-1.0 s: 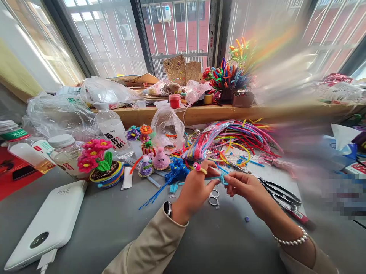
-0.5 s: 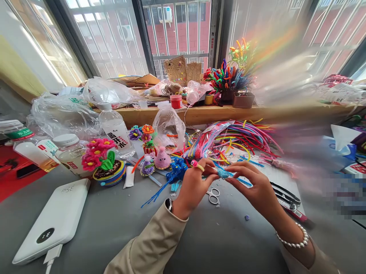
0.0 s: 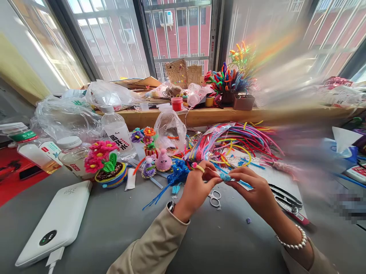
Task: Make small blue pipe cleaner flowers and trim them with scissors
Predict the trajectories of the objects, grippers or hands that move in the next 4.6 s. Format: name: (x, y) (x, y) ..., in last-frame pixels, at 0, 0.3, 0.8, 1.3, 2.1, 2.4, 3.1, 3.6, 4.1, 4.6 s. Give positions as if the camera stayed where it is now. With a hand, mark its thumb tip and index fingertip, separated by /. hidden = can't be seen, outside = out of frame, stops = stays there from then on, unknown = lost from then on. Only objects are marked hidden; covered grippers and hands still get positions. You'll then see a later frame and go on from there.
light blue pipe cleaner flower: (225, 177) (226, 176) (223, 176) (224, 175) (223, 173) (226, 174) (237, 173) (229, 184) (227, 178) (226, 186)
left hand: (223, 179)/(216, 171) (223, 179)/(215, 172) (220, 179)/(212, 174) (221, 180)/(214, 172) (221, 179)/(212, 174) (224, 184)/(215, 175) (229, 214)/(221, 203) (234, 190)/(217, 173) (223, 179)/(213, 167) (222, 185)/(221, 164)
right hand: (228, 182)/(226, 180) (229, 181)/(226, 181) (228, 181)/(226, 180) (229, 179)/(227, 179) (227, 179)/(225, 179) (230, 179)/(229, 178) (242, 175)/(242, 176) (239, 184)/(231, 182) (234, 186)/(232, 180) (230, 186)/(224, 179)

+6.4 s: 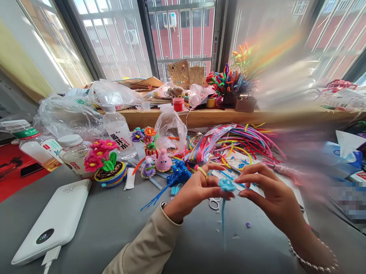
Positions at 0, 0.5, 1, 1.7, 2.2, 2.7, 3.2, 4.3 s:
light blue pipe cleaner flower: (226, 185) (229, 194) (230, 196) (234, 218) (228, 186) (219, 174) (217, 167) (212, 161)
left hand: (229, 192)/(223, 171) (231, 203)/(231, 182) (231, 204)/(228, 176) (234, 220)/(231, 191) (228, 185)/(216, 167) (224, 181)/(211, 166) (222, 176)/(209, 165) (217, 172)/(200, 155)
right hand: (238, 191)/(235, 184) (236, 194)/(237, 196) (236, 199)/(237, 202) (240, 217)/(239, 219) (231, 187)/(227, 180) (223, 189)/(228, 197) (220, 187)/(222, 193) (213, 204)/(216, 207)

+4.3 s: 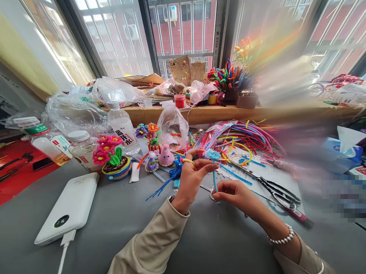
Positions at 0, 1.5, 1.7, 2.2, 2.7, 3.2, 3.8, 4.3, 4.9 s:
light blue pipe cleaner flower: (213, 155) (189, 144) (190, 145) (191, 147) (189, 149) (196, 150) (232, 171) (241, 175) (241, 177)
left hand: (217, 166)/(201, 150) (192, 149)/(189, 148) (193, 150)/(191, 149) (196, 150)/(194, 150) (194, 152)/(188, 148) (201, 154)/(186, 145) (230, 178)/(218, 153) (242, 185)/(233, 167) (239, 185)/(228, 160)
right hand: (213, 195)/(216, 198) (217, 190)/(215, 195) (218, 191)/(213, 190) (214, 196)/(215, 201) (217, 184)/(220, 194) (220, 179)/(222, 188) (238, 185)/(229, 170) (236, 179)/(234, 177) (239, 181)/(235, 182)

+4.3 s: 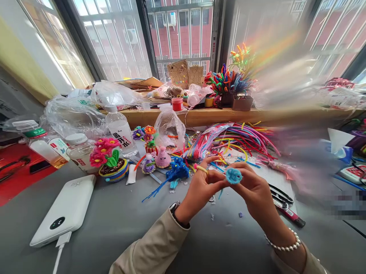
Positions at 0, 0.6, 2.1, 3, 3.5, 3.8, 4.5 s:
light blue pipe cleaner flower: (233, 176) (234, 178) (236, 177) (228, 164) (200, 162) (211, 189) (215, 217)
left hand: (233, 185)/(226, 168) (232, 185)/(222, 162) (229, 187)/(225, 170) (219, 185)/(213, 169) (193, 181)/(193, 170) (192, 195)/(200, 181) (209, 183)/(207, 173)
right hand: (228, 180)/(226, 178) (231, 182)/(227, 183) (231, 181)/(233, 186) (225, 167)/(222, 171) (217, 171)/(214, 170) (218, 161)/(214, 162) (220, 153)/(219, 156)

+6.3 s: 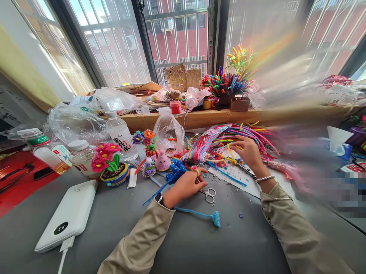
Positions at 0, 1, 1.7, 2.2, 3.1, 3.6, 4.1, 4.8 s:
yellow pipe cleaner: (230, 152) (230, 154) (237, 154) (230, 158) (218, 163) (211, 163) (214, 169) (214, 168)
left hand: (208, 184)/(208, 175) (210, 187)/(209, 176) (209, 186)/(209, 175) (210, 162)/(210, 164) (204, 161)/(205, 163) (208, 162)/(209, 162) (216, 176)/(216, 176) (213, 171)/(211, 168)
right hand: (232, 147)/(230, 146) (237, 159)/(236, 162) (244, 151)/(242, 154) (234, 150)/(234, 148) (231, 153)/(236, 140) (214, 165)/(214, 166) (218, 169)/(217, 170) (219, 168)/(218, 171)

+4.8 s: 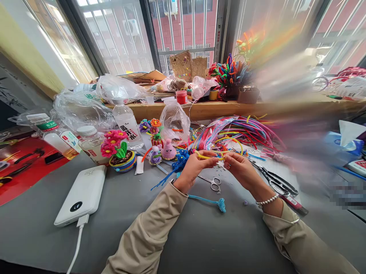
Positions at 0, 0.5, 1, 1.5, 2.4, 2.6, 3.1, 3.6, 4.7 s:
right hand: (226, 157)/(224, 160) (226, 158)/(224, 161) (226, 155)/(224, 158) (223, 158)/(219, 158) (222, 163)/(217, 164) (225, 157)/(218, 156) (221, 160)/(219, 160) (220, 163)/(215, 163) (220, 162)/(217, 160)

